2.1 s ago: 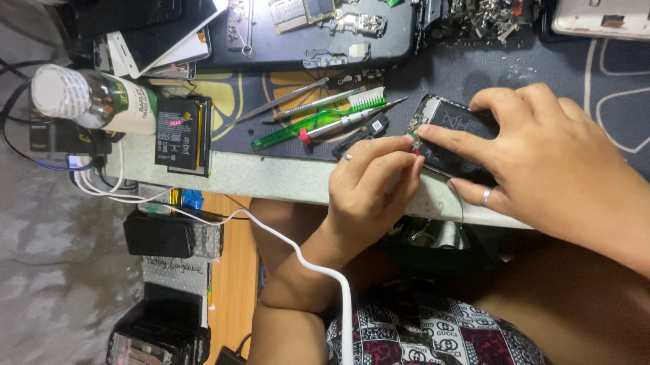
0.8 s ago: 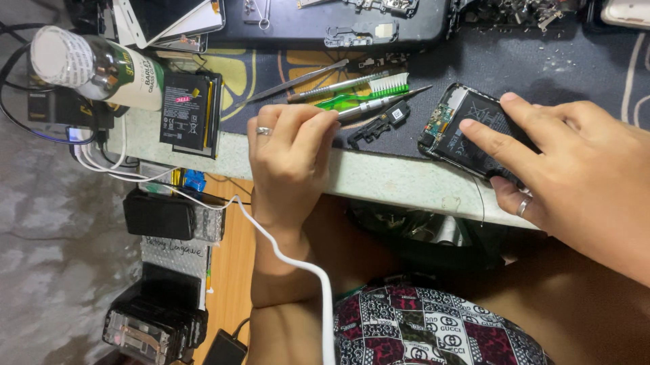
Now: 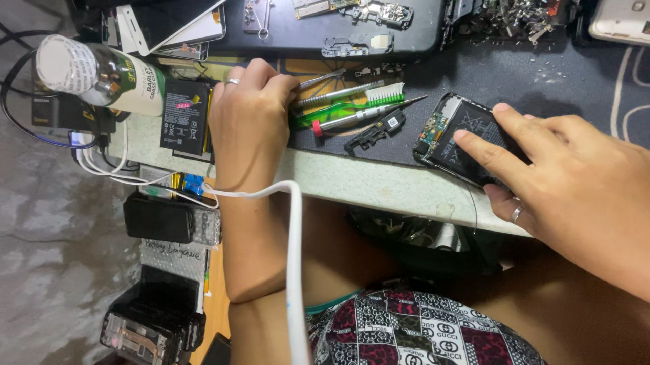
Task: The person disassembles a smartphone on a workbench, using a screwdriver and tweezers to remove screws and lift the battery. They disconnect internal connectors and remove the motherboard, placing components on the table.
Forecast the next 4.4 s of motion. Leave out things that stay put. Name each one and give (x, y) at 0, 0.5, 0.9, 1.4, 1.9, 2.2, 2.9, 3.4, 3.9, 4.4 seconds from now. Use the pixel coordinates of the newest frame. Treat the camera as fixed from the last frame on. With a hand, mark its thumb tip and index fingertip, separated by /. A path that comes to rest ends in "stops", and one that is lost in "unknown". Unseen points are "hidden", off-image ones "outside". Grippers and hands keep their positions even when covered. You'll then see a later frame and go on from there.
flat metal pry tool: (310, 82) (307, 75) (335, 148) (380, 209) (392, 210) (434, 167) (413, 227) (381, 223) (409, 160) (401, 177)
left hand: (290, 89)/(293, 84) (286, 80)/(290, 74) (371, 152)/(375, 140) (413, 183)/(419, 173) (410, 193)/(425, 183) (429, 171)/(439, 164) (427, 212)/(410, 213) (403, 198)/(417, 192) (430, 170)/(423, 160) (414, 179)/(426, 173)

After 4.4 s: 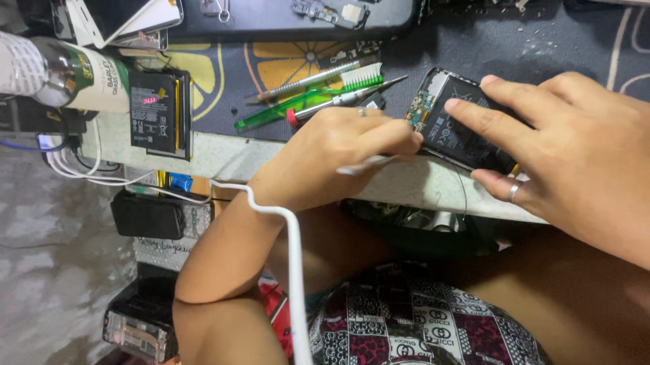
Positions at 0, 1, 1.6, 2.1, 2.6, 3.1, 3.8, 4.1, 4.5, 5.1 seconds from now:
flat metal pry tool: (378, 160) (373, 224) (356, 211) (391, 215) (361, 223) (360, 201) (380, 214) (369, 222) (372, 204) (397, 193)
left hand: (392, 161)/(403, 154) (404, 180)/(403, 169) (391, 179)/(401, 167) (400, 197)/(401, 185) (401, 180)/(400, 174) (391, 178)/(394, 174) (405, 184)/(404, 172) (398, 185)/(406, 168) (391, 199)/(397, 182) (387, 215)/(375, 207)
right hand: (482, 169)/(457, 102) (485, 168)/(449, 101) (487, 170)/(431, 118) (486, 170)/(433, 120) (487, 161)/(426, 116) (484, 171)/(423, 119) (490, 161)/(431, 122) (485, 165)/(432, 121) (480, 173)/(446, 104) (488, 168)/(449, 110)

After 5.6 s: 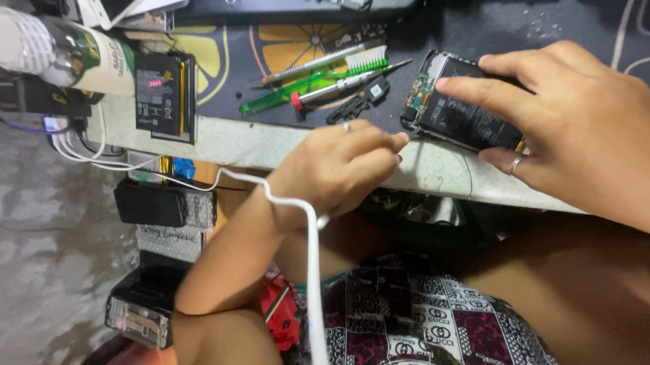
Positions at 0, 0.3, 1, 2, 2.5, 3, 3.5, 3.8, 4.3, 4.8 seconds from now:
opened smartphone: (475, 105) (478, 109) (466, 102) (456, 102) (458, 98) stops
flat metal pry tool: (364, 180) (343, 162) (392, 202) (290, 51) stops
metal craft knife: (309, 65) (309, 65) (309, 65) (309, 65) (309, 61) (311, 50) (332, 101) (351, 147) (348, 152) (355, 151)
left hand: (385, 164)/(384, 160) (391, 152)/(390, 145) (396, 206)/(384, 200) (257, 61)/(255, 66) (274, 70)/(280, 71) (270, 62)/(265, 60) (357, 103)/(348, 80) (402, 151)/(394, 132) (396, 146)/(382, 133) (402, 145)/(388, 132)
right hand: (490, 154)/(447, 84) (500, 157)/(446, 91) (499, 137)/(426, 114) (498, 128)/(423, 110) (502, 129)/(426, 108) (503, 125)/(423, 101) (503, 131)/(423, 97) (502, 130)/(424, 103) (496, 129)/(424, 102) (493, 128)/(424, 104)

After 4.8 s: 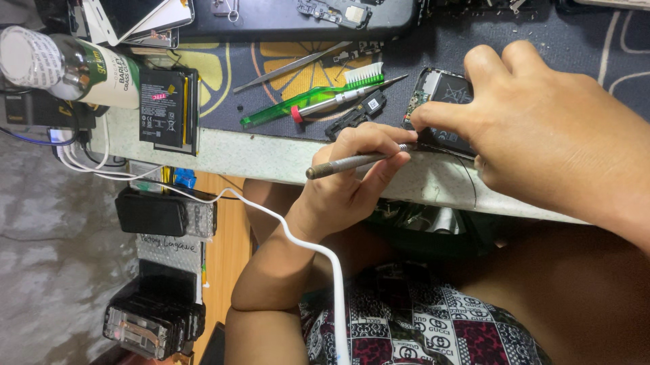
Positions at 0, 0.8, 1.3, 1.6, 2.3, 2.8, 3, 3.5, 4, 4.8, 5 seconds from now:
opened smartphone: (452, 109) (452, 109) (453, 109) (452, 109) (455, 110) (453, 111) (453, 112) (453, 112) (450, 114) (447, 114) (479, 132)
metal craft knife: (357, 160) (374, 134) (402, 133) (389, 209) (358, 176) (361, 157) (367, 141) (362, 168) (432, 245) (436, 209) (435, 197)
left hand: (404, 155)/(390, 143) (412, 145)/(404, 128) (425, 152)/(421, 135) (407, 185)/(413, 168) (400, 167)/(387, 158) (407, 159)/(390, 145) (410, 151)/(397, 134) (411, 162)/(401, 156) (451, 230)/(462, 211) (458, 198)/(475, 187) (461, 193)/(469, 184)
right hand: (490, 139)/(424, 115) (493, 143)/(426, 118) (493, 144)/(433, 116) (492, 143)/(425, 112) (497, 143)/(425, 111) (496, 149)/(427, 116) (496, 153)/(427, 118) (490, 152)/(427, 117) (473, 157)/(421, 120) (467, 155)/(425, 120) (482, 147)/(457, 107)

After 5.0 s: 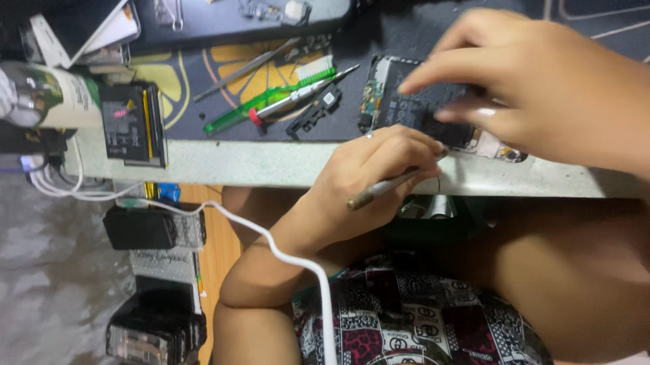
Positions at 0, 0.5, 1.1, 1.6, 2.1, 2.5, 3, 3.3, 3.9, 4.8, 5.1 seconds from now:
opened smartphone: (439, 107) (447, 103) (448, 103) (444, 105) (445, 106) (443, 100) (445, 104) (442, 106) (445, 104) (450, 98) (448, 107)
metal craft knife: (394, 182) (393, 173) (385, 195) (384, 177) (395, 182) (442, 231) (420, 226) (383, 207) (379, 175) (453, 114) (456, 218)
left hand: (421, 174)/(423, 165) (424, 161)/(428, 150) (427, 177)/(429, 170) (433, 171)/(425, 163) (437, 172)/(435, 162) (442, 197)/(452, 191) (436, 201)/(426, 209) (440, 186)/(424, 170) (440, 167)/(417, 155) (479, 142)/(454, 126) (463, 180)/(452, 169)
right hand: (444, 123)/(412, 84) (495, 166)/(493, 67) (495, 163)/(491, 66) (492, 165)/(489, 68) (493, 167)/(486, 73) (495, 166)/(480, 79) (500, 166)/(477, 88) (485, 153)/(477, 84) (476, 150)/(475, 80) (482, 148)/(477, 77) (484, 149)/(479, 76)

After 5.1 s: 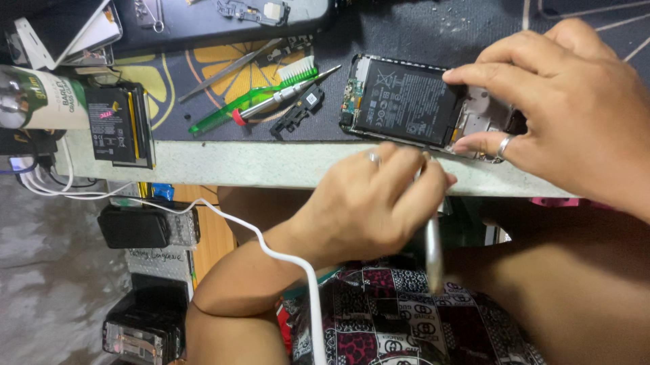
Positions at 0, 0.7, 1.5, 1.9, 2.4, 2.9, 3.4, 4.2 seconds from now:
metal craft knife: (431, 221) (402, 161) (405, 223) (406, 223) (409, 223) (410, 224) (367, 230) (288, 148)
left hand: (439, 182)/(427, 171) (438, 163)/(417, 155) (426, 188)/(414, 193) (431, 188)/(416, 193) (438, 191)/(420, 193) (441, 195)/(423, 196) (418, 197)/(398, 184) (324, 136)/(303, 130)
right hand: (466, 149)/(458, 75) (462, 152)/(454, 81) (458, 151)/(456, 80) (460, 143)/(455, 73) (468, 138)/(460, 76) (467, 138)/(458, 80) (462, 137)/(447, 90) (456, 162)/(465, 66)

